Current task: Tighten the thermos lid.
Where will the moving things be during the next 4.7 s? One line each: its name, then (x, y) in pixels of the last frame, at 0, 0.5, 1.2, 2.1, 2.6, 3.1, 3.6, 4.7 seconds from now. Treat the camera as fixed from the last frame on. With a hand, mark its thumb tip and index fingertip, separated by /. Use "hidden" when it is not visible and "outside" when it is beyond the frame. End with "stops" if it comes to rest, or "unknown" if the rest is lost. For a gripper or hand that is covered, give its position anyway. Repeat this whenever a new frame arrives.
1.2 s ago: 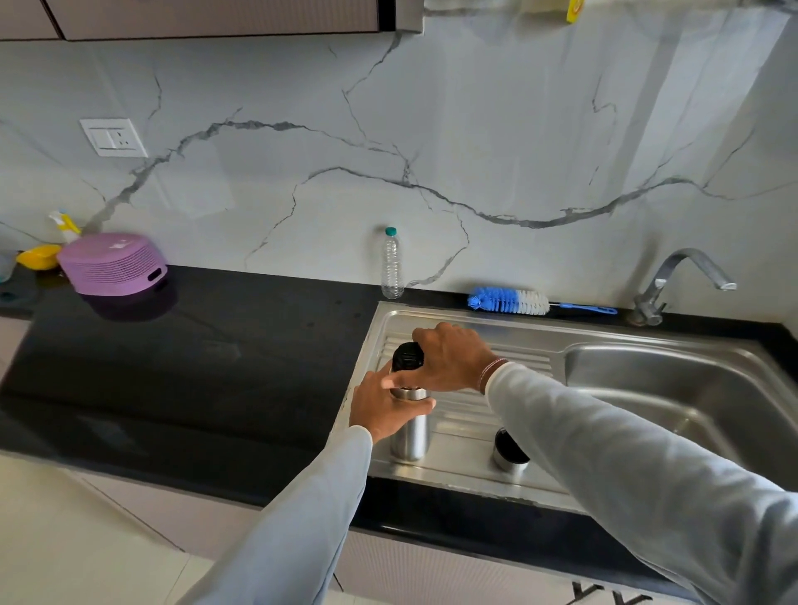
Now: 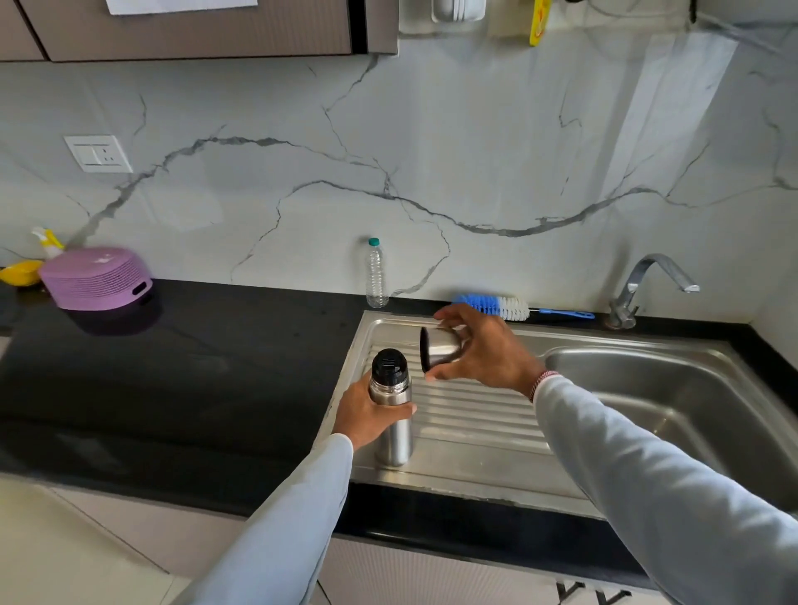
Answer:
steel thermos cup lid: (441, 348) (384, 371) (387, 371) (384, 376) (383, 377) (384, 375) stops
right hand: (428, 379)/(436, 322) (401, 385)/(364, 356) (368, 374)/(399, 355) (360, 383)/(399, 355) (346, 374)/(388, 354) (393, 380)/(354, 349) (371, 391)/(347, 345) (359, 387)/(414, 363)

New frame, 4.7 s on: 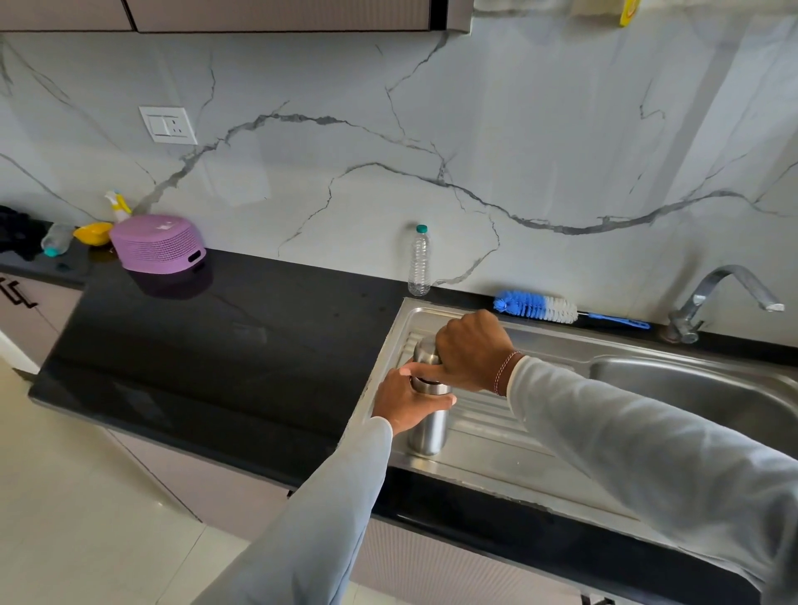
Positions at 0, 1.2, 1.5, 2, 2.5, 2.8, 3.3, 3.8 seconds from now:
stainless steel thermos: (429, 418) (430, 419) (431, 418) (441, 419) (460, 362) (449, 316) (450, 291) (449, 293)
steel thermos cup lid: (430, 359) (432, 362) (433, 360) (458, 364) (459, 302) (449, 267) (450, 251) (450, 256)
left hand: (457, 399)/(441, 382) (460, 398)/(441, 380) (463, 395)/(439, 386) (481, 389)/(454, 384) (482, 333)/(460, 321) (478, 296)/(452, 280) (472, 274)/(456, 260) (470, 278)/(455, 264)
right hand: (405, 373)/(463, 356) (416, 379)/(414, 332) (406, 363)/(427, 325) (438, 348)/(481, 347) (476, 334)/(528, 334) (489, 313)/(504, 300) (499, 277)/(512, 285) (495, 278)/(506, 288)

